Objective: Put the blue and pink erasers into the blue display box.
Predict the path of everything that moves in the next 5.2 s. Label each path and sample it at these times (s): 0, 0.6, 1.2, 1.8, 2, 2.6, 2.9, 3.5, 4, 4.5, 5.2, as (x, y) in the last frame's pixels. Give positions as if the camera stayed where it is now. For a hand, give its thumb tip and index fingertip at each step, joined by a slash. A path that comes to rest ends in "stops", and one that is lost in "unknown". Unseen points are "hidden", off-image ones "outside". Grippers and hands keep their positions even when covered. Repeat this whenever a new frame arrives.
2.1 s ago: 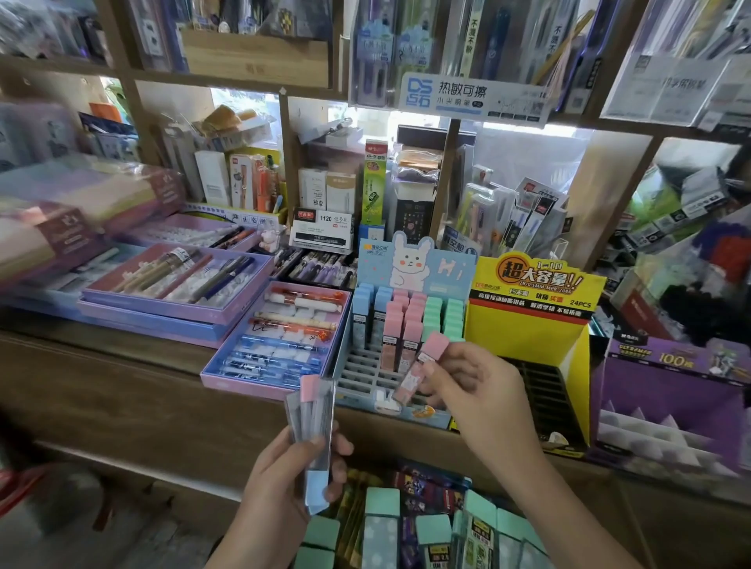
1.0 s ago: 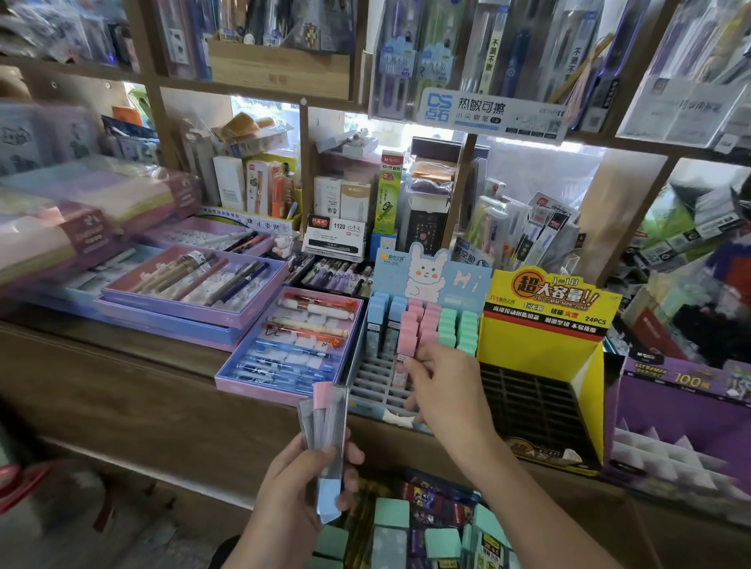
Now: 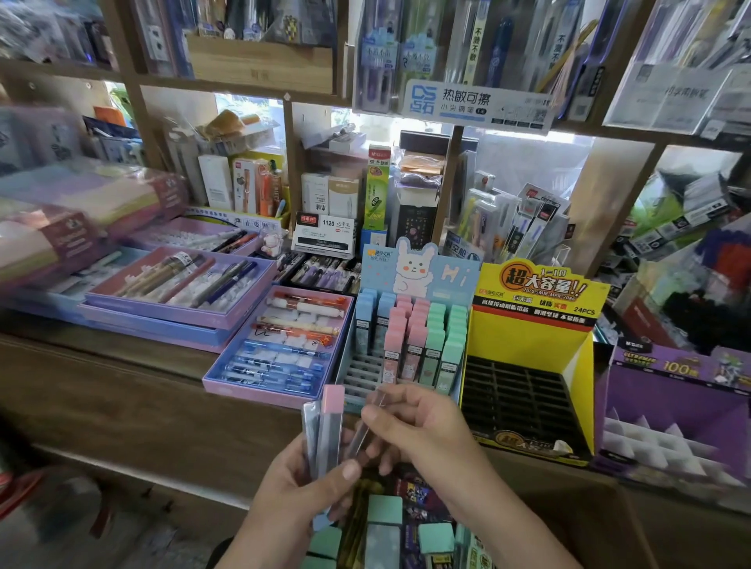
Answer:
slim blue eraser case: (361, 433) (370, 446) (384, 424) (374, 318) (377, 322) (379, 325) stops
slim pink eraser case: (330, 432) (301, 424) (310, 429) (310, 436) (311, 435) (312, 435) (311, 435) (316, 438) (332, 426) (379, 389) (413, 358)
slim blue eraser case: (312, 452) (290, 441) (294, 440) (290, 438) (290, 435) (289, 434) (289, 434) (294, 431) (299, 447) (312, 458) (316, 461)
left hand: (366, 482)/(355, 447) (341, 462)/(332, 432) (326, 443)/(340, 431) (327, 446)/(339, 432) (328, 447)/(341, 433) (330, 449)/(342, 435) (331, 451)/(343, 434) (310, 433)/(343, 436) (350, 459)/(342, 434) (330, 437)/(352, 437) (319, 436)/(355, 441)
right hand: (366, 412)/(369, 400) (391, 455)/(388, 420) (379, 422)/(380, 412) (376, 289)/(377, 292) (378, 300)/(375, 294) (385, 300)/(377, 290) (383, 305)/(377, 298) (385, 299)/(378, 303) (346, 372)/(342, 372) (398, 353)/(398, 343) (418, 344)/(419, 339)

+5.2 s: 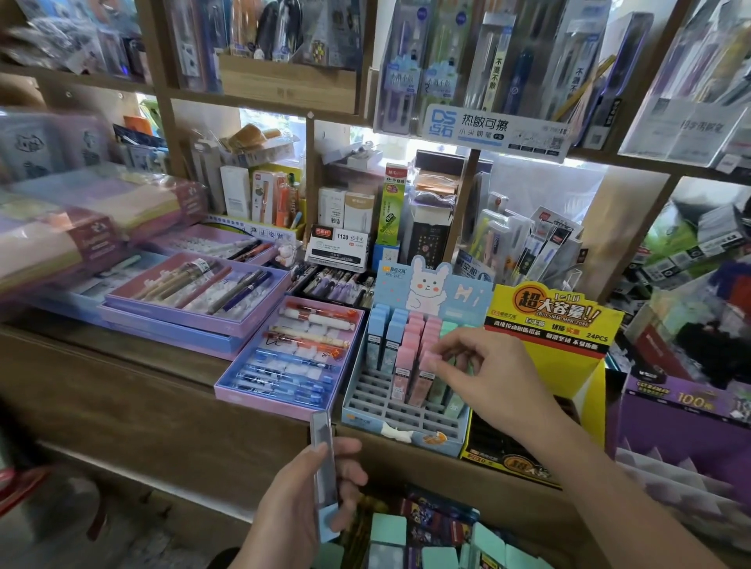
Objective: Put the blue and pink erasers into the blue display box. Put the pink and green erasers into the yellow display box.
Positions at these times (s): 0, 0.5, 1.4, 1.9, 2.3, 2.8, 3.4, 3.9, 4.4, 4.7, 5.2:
slim blue eraser case: (325, 475) (326, 476) (345, 468) (340, 411) (356, 351) (374, 347) stops
left hand: (330, 450)/(363, 457) (334, 449)/(363, 456) (361, 469)/(364, 438) (346, 426)/(344, 406) (361, 357)/(363, 345) (366, 339)/(372, 325) (367, 342)/(373, 319) (387, 454)/(389, 434) outside outside outside
right hand: (431, 363)/(432, 358) (425, 359)/(423, 355) (485, 560)/(477, 547) (498, 563)/(490, 548) (499, 566)/(491, 549) (503, 567)/(494, 547) (505, 567)/(495, 548) (499, 542)/(484, 521) outside outside outside

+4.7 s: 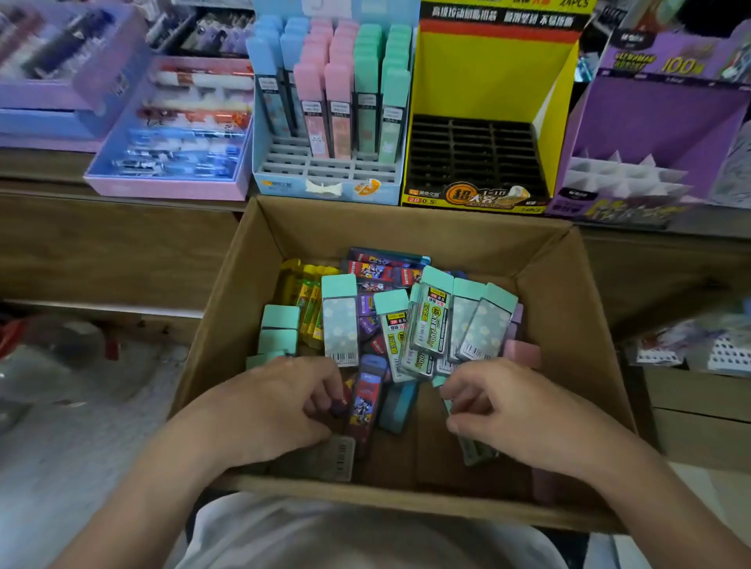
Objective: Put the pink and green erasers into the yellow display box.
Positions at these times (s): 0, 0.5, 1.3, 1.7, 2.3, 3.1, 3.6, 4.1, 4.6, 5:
slim pink eraser case: (543, 483) (543, 483) hidden hidden hidden (492, 433) (443, 365) (394, 247) (355, 219) (348, 210)
wide pink eraser case: (522, 358) (522, 358) (521, 374) (524, 366) (498, 397) (458, 408) (400, 342) (313, 260) (295, 259) (282, 258)
wide pink eraser case: hidden (504, 405) (503, 382) (482, 394) (472, 410) (449, 402) (381, 350) (288, 249) (267, 248) (248, 247)
left hand: (332, 431)/(344, 402) (317, 417)/(324, 374) (366, 443)/(379, 385) (369, 431)/(376, 375) (474, 436)/(470, 378) (456, 427)/(461, 402) (419, 330)/(423, 306) (334, 252)/(341, 241) (337, 265)/(332, 250) (320, 258)/(316, 247)
right hand: (440, 419)/(433, 393) (531, 379)/(506, 348) (492, 416)/(483, 419) (482, 407)/(463, 374) (505, 393)/(493, 337) (460, 412)/(459, 366) (421, 343)/(423, 320) (402, 246)/(382, 238) (387, 269)/(372, 249) (405, 259)/(390, 232)

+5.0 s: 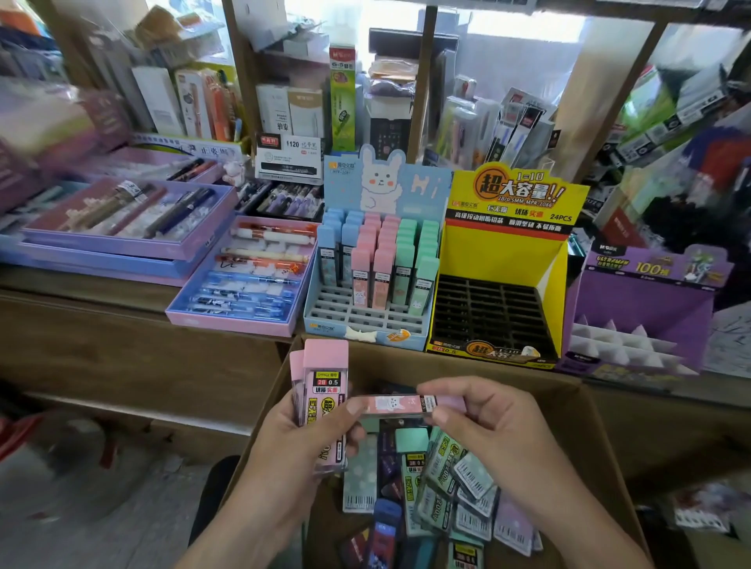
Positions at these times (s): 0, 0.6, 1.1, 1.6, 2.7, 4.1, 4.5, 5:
slim pink eraser case: (407, 406) (397, 374) (412, 280) (392, 283) (359, 283) (368, 277) stops
wide pink eraser case: (325, 404) (318, 389) (291, 370) (289, 370) (299, 369) (472, 272) (408, 271) (410, 264)
wide pink eraser case: (298, 393) (294, 374) (271, 355) (266, 354) (276, 356) (307, 384) stops
left hand: (360, 410)/(354, 393) (362, 413)/(347, 381) (298, 359)/(318, 349) (297, 356)/(311, 347) (304, 357)/(319, 347) (316, 363)/(338, 366) stops
right hand: (433, 413)/(421, 388) (445, 359)/(438, 332) (435, 262)/(442, 253) (407, 263)/(410, 253) (376, 263)/(367, 247) (502, 253)/(501, 245) (425, 261)/(427, 254) (429, 257)/(430, 243)

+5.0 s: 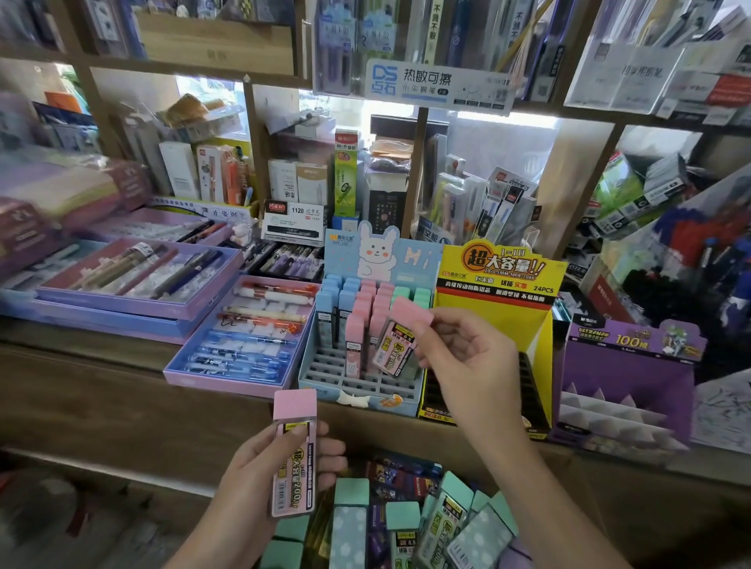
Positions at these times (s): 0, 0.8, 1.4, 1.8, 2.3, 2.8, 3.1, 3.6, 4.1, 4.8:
wide pink eraser case: (400, 338) (485, 318) (461, 322) (454, 321) (453, 321) (453, 314) stops
wide pink eraser case: (293, 453) (297, 450) (299, 451) (299, 451) (304, 453) (318, 454) (335, 443) (476, 323) (464, 318) (452, 329)
left hand: (306, 437)/(328, 434) (308, 431)/(327, 428) (314, 437)/(331, 432) (314, 439)/(332, 436) (316, 437)/(332, 432) (328, 441)/(339, 423) (331, 448)/(338, 435) (312, 438)/(323, 433) (318, 448)/(326, 439) (350, 505)/(356, 490)
right hand: (419, 328)/(420, 316) (509, 304)/(508, 292) (481, 310)/(479, 298) (471, 307)/(475, 302) (476, 312)/(478, 308) (344, 422)/(341, 415) (356, 421)/(358, 422) (500, 316)/(497, 305) (484, 314)/(481, 304) (468, 320)/(462, 314)

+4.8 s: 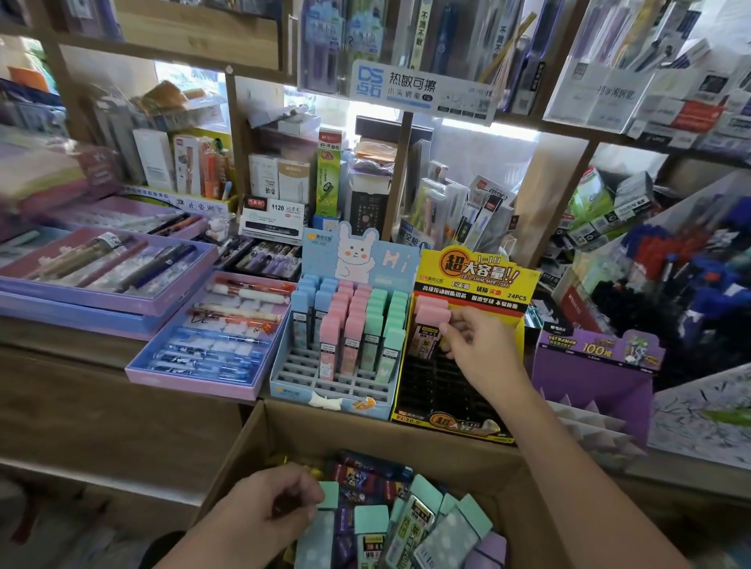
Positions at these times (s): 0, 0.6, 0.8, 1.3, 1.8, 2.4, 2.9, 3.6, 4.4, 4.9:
wide green dotted eraser case: hidden outside outside outside outside (376, 556) (371, 545) (356, 532) (370, 514) (382, 531)
wide green labelled eraser case: (413, 522) (413, 522) (413, 522) (413, 522) (413, 522) (406, 532) (400, 523) (392, 508) (416, 496) (406, 492)
wide green dotted eraser case: (453, 535) (453, 535) (453, 535) (453, 535) (449, 539) (432, 546) (428, 546) (430, 519) (438, 497) (431, 494)
wide green dotted eraser case: hidden outside outside outside outside (454, 541) (447, 541) outside (423, 565) (420, 560)
left hand: (317, 510)/(325, 494) outside/(322, 554) outside outside (332, 559)/(329, 562) (382, 531)/(377, 529) (382, 542)/(378, 516) (388, 538)/(385, 507) (384, 487)/(386, 478) (418, 512)/(408, 481)
right hand: (443, 325)/(438, 319) (423, 457)/(418, 446) (383, 568)/(377, 557) outside (448, 547)/(458, 518) (425, 554)/(427, 511) (420, 556)/(435, 514) (427, 526)/(422, 503) (418, 503)/(415, 479) (426, 471)/(410, 461)

